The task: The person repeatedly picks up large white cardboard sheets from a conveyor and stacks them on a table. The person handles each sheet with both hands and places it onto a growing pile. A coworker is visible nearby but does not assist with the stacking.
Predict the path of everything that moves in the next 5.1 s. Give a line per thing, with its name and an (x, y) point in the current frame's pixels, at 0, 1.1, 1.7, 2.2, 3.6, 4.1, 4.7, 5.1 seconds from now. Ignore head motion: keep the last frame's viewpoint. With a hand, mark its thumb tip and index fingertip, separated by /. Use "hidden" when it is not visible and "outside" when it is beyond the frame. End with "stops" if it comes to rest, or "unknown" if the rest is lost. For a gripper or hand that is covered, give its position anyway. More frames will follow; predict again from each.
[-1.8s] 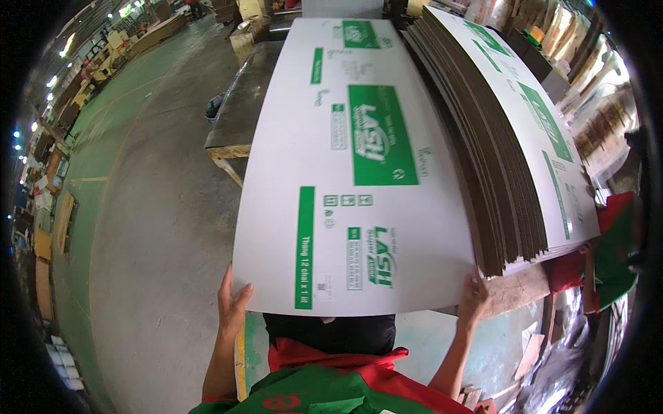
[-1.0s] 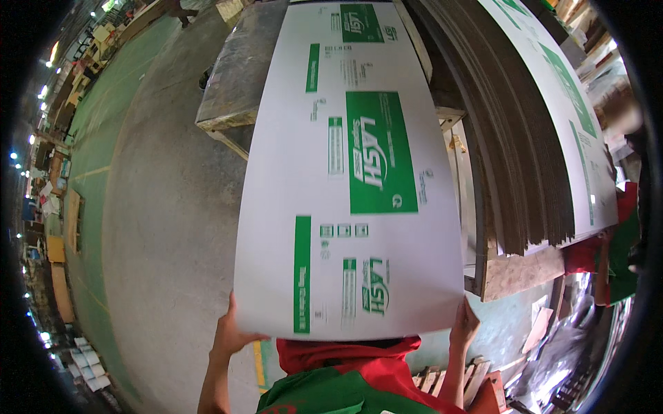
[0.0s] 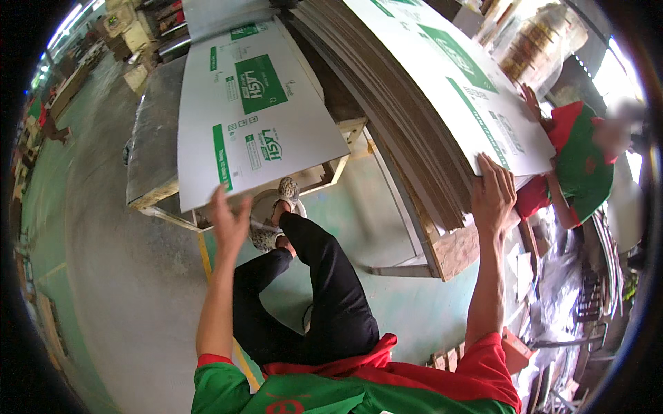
white cardboard sheet with green print: (448, 67) (260, 219) (273, 223) (262, 190) (223, 65) stops
white cardboard sheet with green print: hidden (449, 80) (449, 80) (449, 80) (424, 117) (312, 156) (272, 210) (273, 211)
left hand: (246, 199)/(222, 184) (243, 375)/(220, 360) (241, 379)/(220, 364) (225, 343)/(209, 328) (340, 260)/(331, 234) (246, 346)/(233, 330) (237, 360)/(224, 349) (238, 365)/(226, 350)
right hand: (470, 175)/(481, 154) (419, 284)/(417, 275) (431, 301)/(429, 290) (413, 270)/(412, 262) (452, 288)/(464, 274) (465, 268)/(473, 255) (416, 286)/(419, 274) (419, 291)/(422, 279)

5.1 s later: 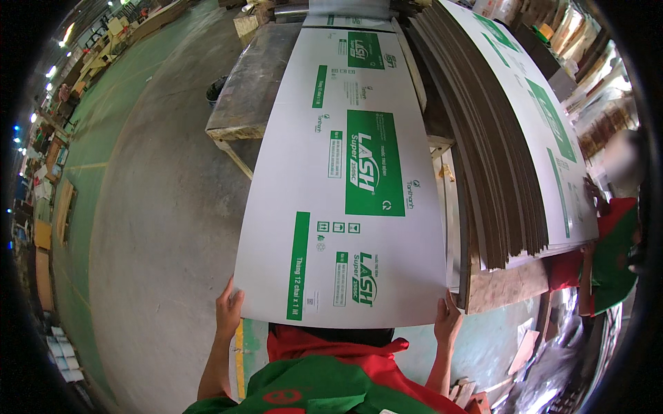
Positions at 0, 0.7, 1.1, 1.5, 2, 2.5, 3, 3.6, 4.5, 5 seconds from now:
white cardboard sheet with green print: (350, 162) (354, 98) (361, 79) (361, 79) (361, 79) (361, 79) hidden hidden hidden hidden
white cardboard sheet with green print: (532, 119) (532, 119) (532, 119) (517, 149) (452, 136) (346, 158) (351, 163) (357, 116) (371, 89) (371, 89)
left hand: (240, 294)/(235, 276) (260, 185)/(248, 184) (291, 166)/(274, 160) (438, 253)/(443, 239) (286, 280)/(287, 246) (244, 285)/(236, 271) (245, 290)/(238, 278) (256, 210)/(248, 205) (373, 232)/(379, 227) (505, 160)/(494, 162)
right hand: (443, 302)/(449, 292) (440, 195)/(447, 189) (525, 237)/(540, 223) (503, 318)/(516, 311) (531, 305)/(535, 300) (444, 286)/(450, 279) (443, 296)/(447, 290) (447, 218)/(450, 214) (490, 245)/(507, 233) (551, 235)/(564, 223)

